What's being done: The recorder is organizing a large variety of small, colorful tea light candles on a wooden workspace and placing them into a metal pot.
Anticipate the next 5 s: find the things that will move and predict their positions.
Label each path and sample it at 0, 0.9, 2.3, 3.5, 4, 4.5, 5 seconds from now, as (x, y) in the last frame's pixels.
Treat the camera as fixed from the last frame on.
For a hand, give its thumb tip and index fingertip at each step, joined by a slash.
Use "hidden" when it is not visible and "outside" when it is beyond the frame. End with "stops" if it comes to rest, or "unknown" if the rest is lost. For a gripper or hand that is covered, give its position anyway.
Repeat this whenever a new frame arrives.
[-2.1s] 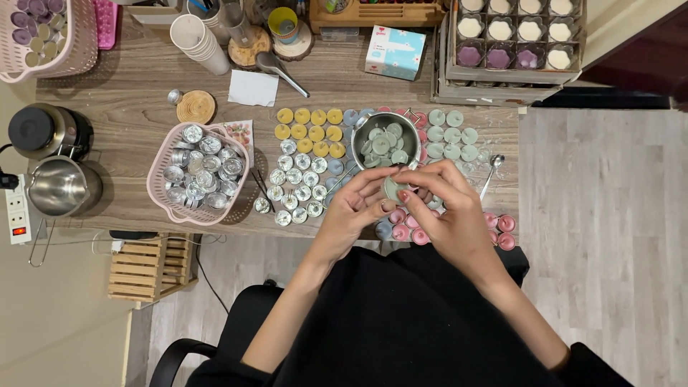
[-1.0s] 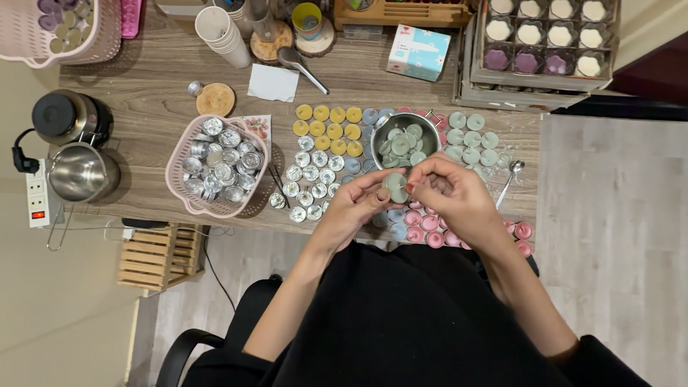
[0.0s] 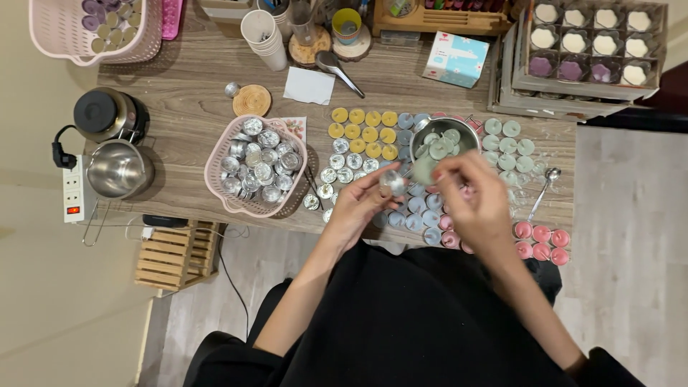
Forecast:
aluminium tea light cup: (392, 184) (255, 155) hidden hidden hidden hidden hidden
small metal spoon: (544, 190) (544, 190) (539, 156) (552, 174) (546, 142) (551, 155) (574, 153)
left hand: (389, 192)/(398, 167) (272, 157)/(249, 139) (369, 171)/(353, 151) (417, 157)/(406, 132) (420, 164)/(408, 143) (430, 164)/(418, 144) (450, 161)/(440, 138)
right hand: (442, 176)/(438, 176) (526, 197)/(526, 194) (511, 159)/(525, 136) (541, 182)/(551, 188) (557, 150)/(548, 138) (546, 157)/(543, 160) (571, 157)/(567, 158)

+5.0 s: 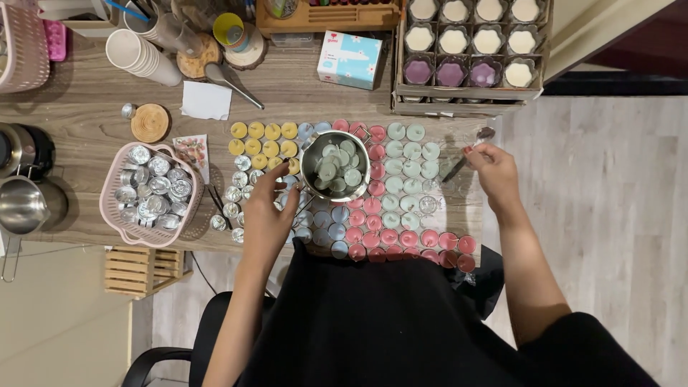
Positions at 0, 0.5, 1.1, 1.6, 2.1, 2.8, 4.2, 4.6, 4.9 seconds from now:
small metal spoon: (471, 149) (487, 131) (474, 132) (487, 140) (474, 154) (472, 159) (455, 168) (464, 171) (454, 166)
left hand: (296, 188)/(284, 165) (291, 189)/(279, 169) (303, 183)/(293, 159) (305, 182)/(294, 157) (309, 187)/(301, 162) (310, 192)/(300, 166) (314, 194)/(308, 169) stops
right hand: (471, 153)/(468, 153) (499, 124)/(491, 127) (480, 125)/(471, 130) (495, 138)/(484, 138) (488, 146)/(472, 147) (467, 167)/(473, 153) (456, 169)/(454, 172) (468, 175)/(465, 172) (458, 170)/(461, 168)

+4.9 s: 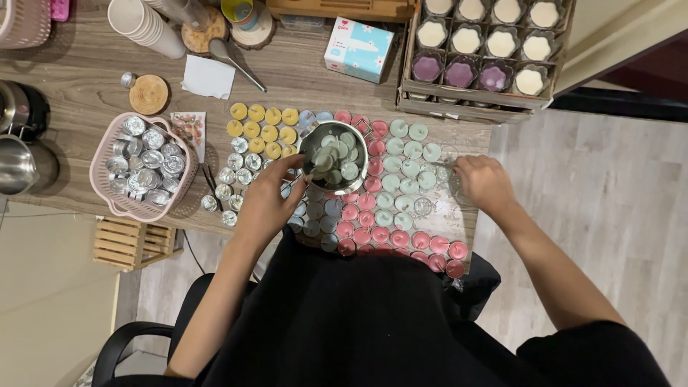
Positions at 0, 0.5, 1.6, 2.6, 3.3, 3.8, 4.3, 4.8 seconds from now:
small metal spoon: (454, 164) (450, 169) (432, 171) (408, 197) (405, 214) (401, 214) (403, 223) (402, 214)
left hand: (303, 182)/(300, 156) (305, 181)/(301, 156) (288, 176)/(285, 152) (278, 187)/(274, 163) (265, 190)/(262, 167) (271, 188)/(270, 165) stops
right hand: (458, 168)/(461, 167) (452, 182)/(447, 170) (429, 173)/(429, 173) (400, 202)/(403, 202) (402, 221)/(407, 223) (400, 218)/(394, 221) (397, 230)/(403, 228) (403, 217)/(399, 219)

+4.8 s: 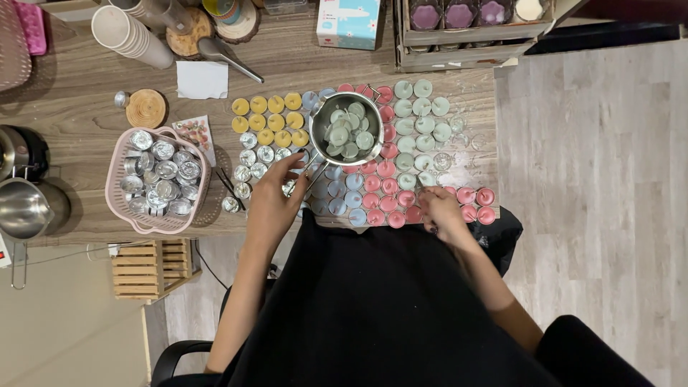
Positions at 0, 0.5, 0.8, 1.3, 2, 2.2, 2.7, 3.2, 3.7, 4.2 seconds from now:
small metal spoon: (424, 191) (427, 200) (421, 201) (458, 174) (443, 172) (452, 168) (455, 169) (464, 127) (456, 131) (461, 128)
left hand: (305, 177)/(300, 154) (306, 174)/(301, 151) (305, 175)/(301, 153) (306, 179)/(302, 155) (308, 181)/(302, 159) (310, 182)/(304, 159) (313, 179)/(307, 157) (312, 181)/(306, 159) (326, 181)/(318, 160) (331, 177)/(325, 156)
right hand: (426, 193)/(422, 196) (430, 202)/(427, 207) (422, 194)/(412, 195) (464, 185)/(463, 180) (447, 173)/(444, 171) (459, 171)/(457, 168) (448, 172)/(449, 171) (465, 131)/(462, 132) (458, 133)/(454, 136) (463, 129)/(463, 131)

